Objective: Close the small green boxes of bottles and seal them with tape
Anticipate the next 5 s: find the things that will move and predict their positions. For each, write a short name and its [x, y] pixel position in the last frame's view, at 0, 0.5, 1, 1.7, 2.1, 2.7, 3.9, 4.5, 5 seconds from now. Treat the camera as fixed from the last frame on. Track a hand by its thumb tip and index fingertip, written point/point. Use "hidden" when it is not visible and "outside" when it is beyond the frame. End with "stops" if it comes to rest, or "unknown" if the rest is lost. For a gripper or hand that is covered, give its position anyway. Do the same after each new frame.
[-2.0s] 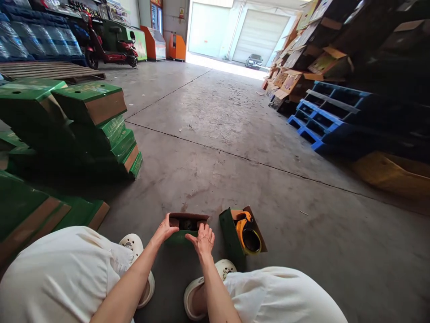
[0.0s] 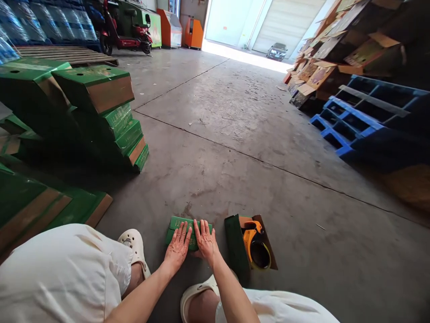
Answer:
yellow tape dispenser: [256, 246] [256, 246] [256, 246] [256, 239] [232, 236] [189, 230] [184, 230] [184, 231] [195, 238]
left hand: [183, 243]/[192, 229] [179, 246]/[189, 231] [180, 242]/[188, 229] [179, 241]/[188, 229] [182, 241]/[188, 229] [183, 240]/[188, 229] [169, 215]/[171, 222] [173, 219]/[172, 224] [175, 222]/[172, 225]
right hand: [195, 254]/[194, 221] [196, 255]/[192, 225] [194, 241]/[194, 217] [246, 237]/[253, 244] unknown

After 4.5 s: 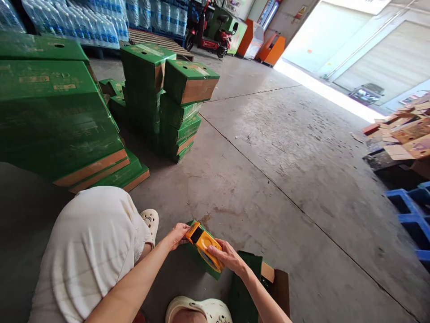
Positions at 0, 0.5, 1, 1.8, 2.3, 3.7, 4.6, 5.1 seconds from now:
yellow tape dispenser: [206, 247] [216, 262] [218, 264] [205, 244] [203, 244] [200, 237] [207, 250] [210, 253]
left hand: [196, 227]/[192, 230] [196, 230]/[191, 231] [187, 220]/[185, 225] [181, 219]/[182, 222] unknown
right hand: [208, 248]/[205, 251] [218, 262]/[229, 274] [221, 269]/[225, 277] [210, 247]/[205, 253] [206, 246]/[213, 255] [206, 242]/[210, 254] [207, 249]/[209, 260] [208, 252]/[210, 260]

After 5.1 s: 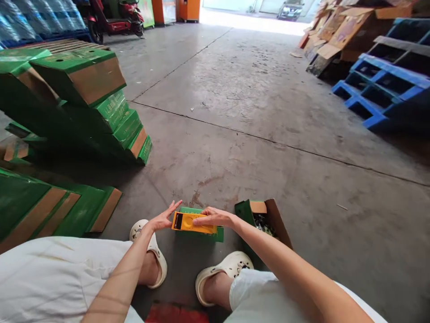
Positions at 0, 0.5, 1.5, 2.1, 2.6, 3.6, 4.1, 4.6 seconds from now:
yellow tape dispenser: [195, 223] [195, 222] [212, 221] [210, 224] [235, 227] [238, 230] [234, 228] [230, 228]
left hand: [177, 227]/[181, 202] [183, 238]/[188, 207] [184, 237]/[189, 210] [194, 238]/[197, 207] [193, 237]/[197, 208] [197, 241]/[203, 213] [197, 240]/[203, 213] [199, 241]/[206, 219]
right hand: [193, 223]/[203, 227] [193, 225]/[203, 228] [208, 224]/[220, 225] [207, 228]/[215, 228] [236, 233]/[246, 234] [234, 234]/[245, 234] [230, 232]/[239, 232] [224, 231]/[232, 234]

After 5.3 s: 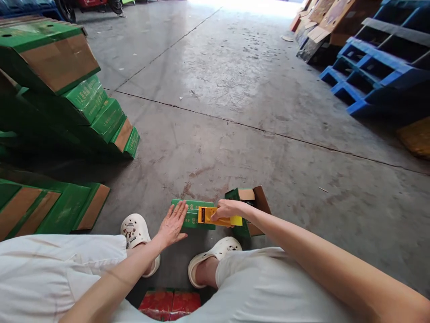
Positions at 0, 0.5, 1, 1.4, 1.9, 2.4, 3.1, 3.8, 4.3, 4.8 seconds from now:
small green cardboard box: [192, 214] [184, 215] [177, 217] [177, 216] [178, 215] [178, 215] [177, 216] [178, 216] [179, 214] [181, 214]
yellow tape dispenser: [220, 216] [213, 219] [221, 220] [227, 221] [226, 218] [240, 221] [227, 218] [222, 215] [220, 211] [233, 209]
left hand: [187, 232]/[188, 205] [185, 228]/[193, 203] [184, 228]/[188, 205] [183, 231]/[190, 207] [201, 228]/[196, 205] [202, 226]/[198, 203] [199, 232]/[199, 205] [196, 232]/[199, 204] [170, 225]/[174, 201] [172, 227]/[178, 200]

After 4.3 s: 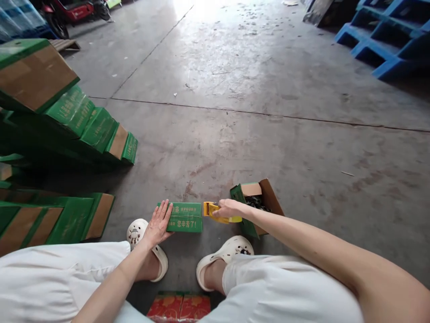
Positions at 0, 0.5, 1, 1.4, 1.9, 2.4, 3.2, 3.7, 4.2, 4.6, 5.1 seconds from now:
yellow tape dispenser: [222, 212] [232, 209] [202, 236] [194, 246] [214, 253] [212, 245] [210, 241] [210, 238] [207, 237] [208, 241] [202, 234]
left hand: [172, 229]/[173, 205] [175, 231]/[178, 203] [185, 207]/[186, 205] [184, 217]/[187, 217] [177, 202]/[174, 203] [172, 196]/[173, 197] [177, 200]/[178, 199] [182, 203]/[185, 194] [185, 199]/[182, 195] [191, 219]/[192, 202] [181, 226]/[183, 204]
right hand: [214, 216]/[221, 217] [224, 213]/[235, 216] [199, 243]/[214, 246] [193, 257]/[205, 255] [204, 248]/[217, 257] [202, 244]/[216, 253] [201, 239]/[214, 249] [198, 235]/[212, 246] [197, 236]/[210, 246] [200, 237]/[211, 247] [196, 234]/[207, 245]

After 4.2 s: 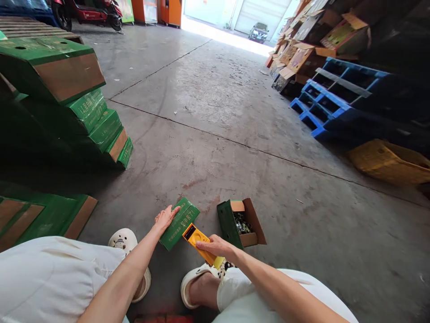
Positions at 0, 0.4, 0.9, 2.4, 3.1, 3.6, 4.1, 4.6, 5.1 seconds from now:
small green cardboard box: [178, 223] [177, 224] [174, 217] [168, 212] [161, 204] [160, 201] [162, 201] [162, 201] [181, 225]
yellow tape dispenser: [203, 245] [203, 248] [199, 242] [193, 235] [180, 225] [181, 222] [182, 224] [184, 223] [196, 226]
left hand: [179, 209]/[174, 205] [183, 228]/[185, 212] [173, 235]/[178, 213] [165, 217]/[170, 198] [160, 202]/[157, 192] [161, 208]/[167, 198] [156, 223]/[163, 208] [158, 220]/[160, 202] [173, 224]/[170, 214]
right hand: [194, 244]/[204, 253] [196, 244]/[205, 254] [193, 241]/[202, 252] [183, 230]/[191, 236] [178, 226]/[182, 235] [177, 225]/[182, 233] [177, 226]/[182, 233] [179, 223]/[185, 231] [190, 221]/[197, 229]

